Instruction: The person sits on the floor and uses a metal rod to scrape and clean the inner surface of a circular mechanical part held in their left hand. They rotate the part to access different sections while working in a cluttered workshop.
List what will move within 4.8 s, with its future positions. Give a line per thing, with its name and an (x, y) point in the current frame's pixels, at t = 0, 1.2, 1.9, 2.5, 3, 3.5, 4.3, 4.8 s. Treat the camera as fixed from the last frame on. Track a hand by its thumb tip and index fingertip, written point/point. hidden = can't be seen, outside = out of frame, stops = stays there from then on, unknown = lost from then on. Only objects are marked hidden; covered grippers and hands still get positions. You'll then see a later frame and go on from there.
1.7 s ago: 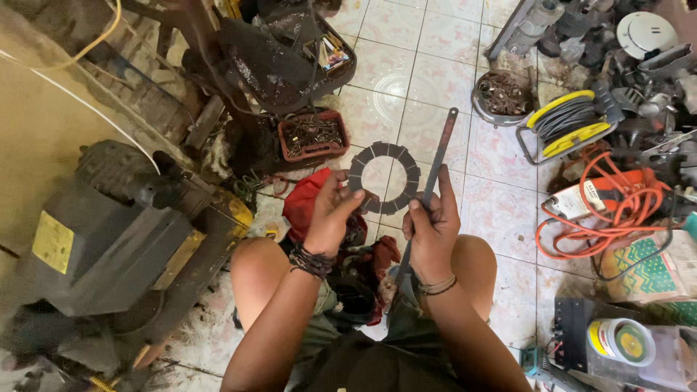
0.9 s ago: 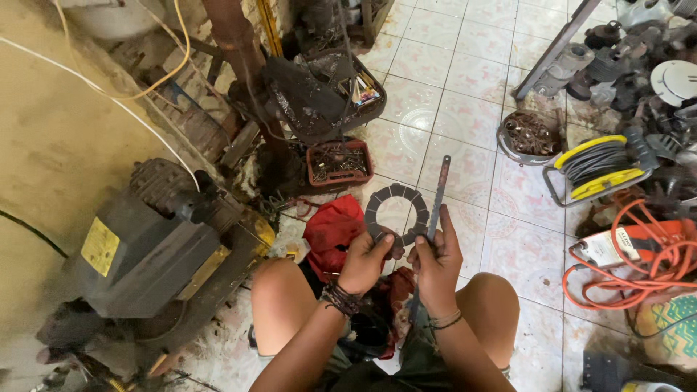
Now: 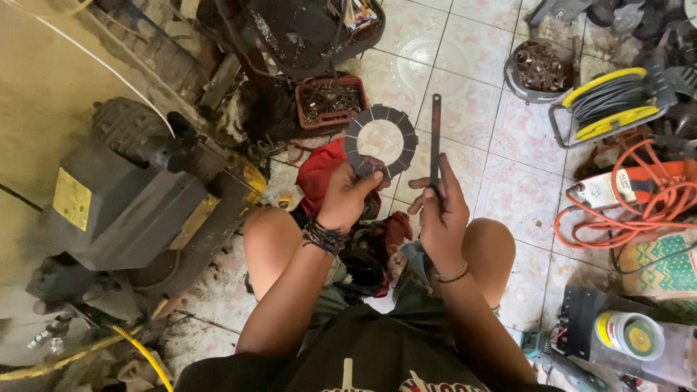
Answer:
dark segmented clutch plate ring: (380, 142) (383, 137) (387, 144) (395, 139) (390, 138) (391, 141) (373, 149) (377, 131)
thin metal hacksaw blade: (435, 166) (415, 188) (412, 195) (414, 193) (412, 197) (412, 195) (383, 186) (392, 171)
left hand: (382, 172)/(382, 164) (377, 172)/(379, 162) (379, 178)/(381, 169) (379, 172)/(377, 155) (374, 169)/(373, 153) (376, 171)/(374, 155) (362, 168)/(359, 158) (365, 151)/(363, 140)
right hand: (432, 189)/(447, 158) (429, 215)/(424, 188) (428, 221)/(421, 195) (425, 222)/(419, 193) (426, 224)/(418, 196) (424, 223)/(419, 194) (394, 214)/(386, 185) (403, 201)/(395, 171)

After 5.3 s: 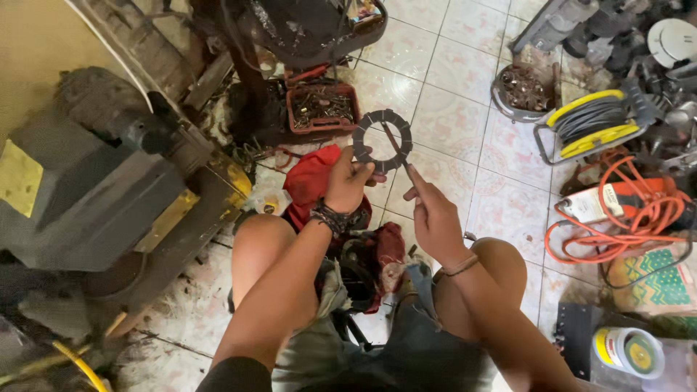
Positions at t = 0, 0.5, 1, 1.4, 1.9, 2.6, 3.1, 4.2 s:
dark segmented clutch plate ring: (382, 139) (370, 139) (371, 132) stops
thin metal hacksaw blade: (405, 163) (388, 171) stops
left hand: (372, 163)/(369, 150) (352, 161)/(349, 151) (360, 156)/(358, 145) (349, 155)/(348, 144) (355, 154)/(353, 143) (348, 152)/(346, 141) (356, 154)/(353, 143) (348, 155)/(347, 143)
right hand: (422, 200)/(412, 169) (406, 205)/(393, 174) (403, 205)/(387, 176) stops

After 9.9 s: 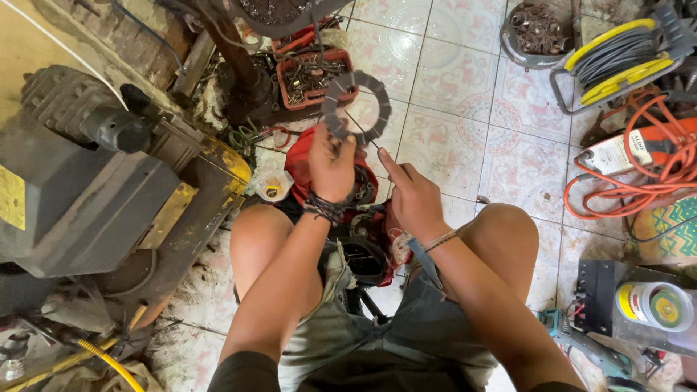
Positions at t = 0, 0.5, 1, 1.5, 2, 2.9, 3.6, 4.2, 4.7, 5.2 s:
dark segmented clutch plate ring: (356, 108) (353, 107) (351, 107) (353, 107) (361, 112) (349, 101) (350, 103) (345, 102) (342, 106) (352, 113)
right hand: (401, 183)/(380, 154) (402, 184)/(380, 155) (401, 184)/(380, 153) (402, 184)/(380, 155) (402, 183)/(379, 150) (410, 183)/(396, 152) (406, 184)/(386, 154) (406, 188)/(383, 156) (404, 189)/(380, 159) (400, 182)/(376, 154)

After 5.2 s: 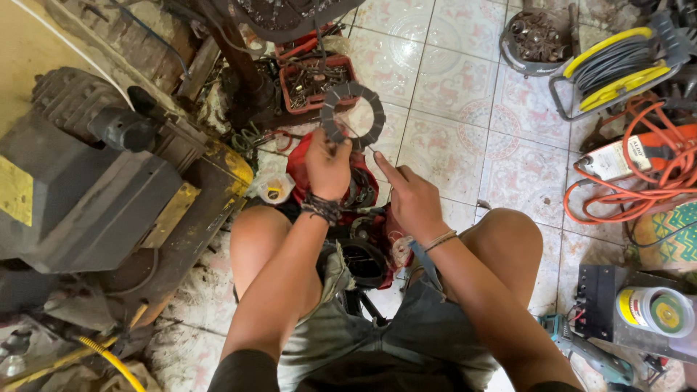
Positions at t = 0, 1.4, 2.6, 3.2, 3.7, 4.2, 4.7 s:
thin metal hacksaw blade: (374, 152) (380, 157) (380, 150) (406, 153) (395, 156) (391, 161) (385, 160)
right hand: (400, 183)/(376, 156) (404, 190)/(382, 162) (403, 185)/(382, 154) (422, 185)/(410, 158) (415, 190)/(398, 159) (415, 194)/(392, 164) (409, 191)/(386, 164)

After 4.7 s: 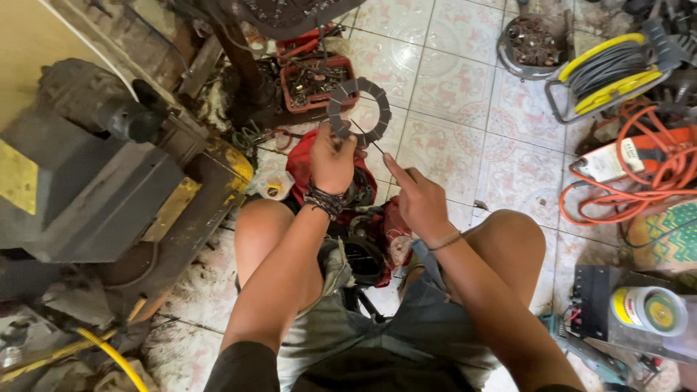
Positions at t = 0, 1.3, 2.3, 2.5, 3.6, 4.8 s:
dark segmented clutch plate ring: (359, 111) (346, 100) (374, 115) (370, 113) (327, 94) (372, 116)
thin metal hacksaw blade: (383, 154) (402, 149) (390, 148) (388, 149) (390, 159) (401, 143)
left hand: (343, 137)/(339, 126) (338, 131)/(335, 119) (363, 142)/(362, 131) (361, 140)/(359, 128) (321, 123)/(320, 112) (367, 140)/(363, 129)
right hand: (407, 185)/(385, 158) (418, 181)/(404, 152) (410, 186)/(393, 154) (410, 187)/(391, 154) (412, 193)/(392, 162) (410, 176)/(404, 143)

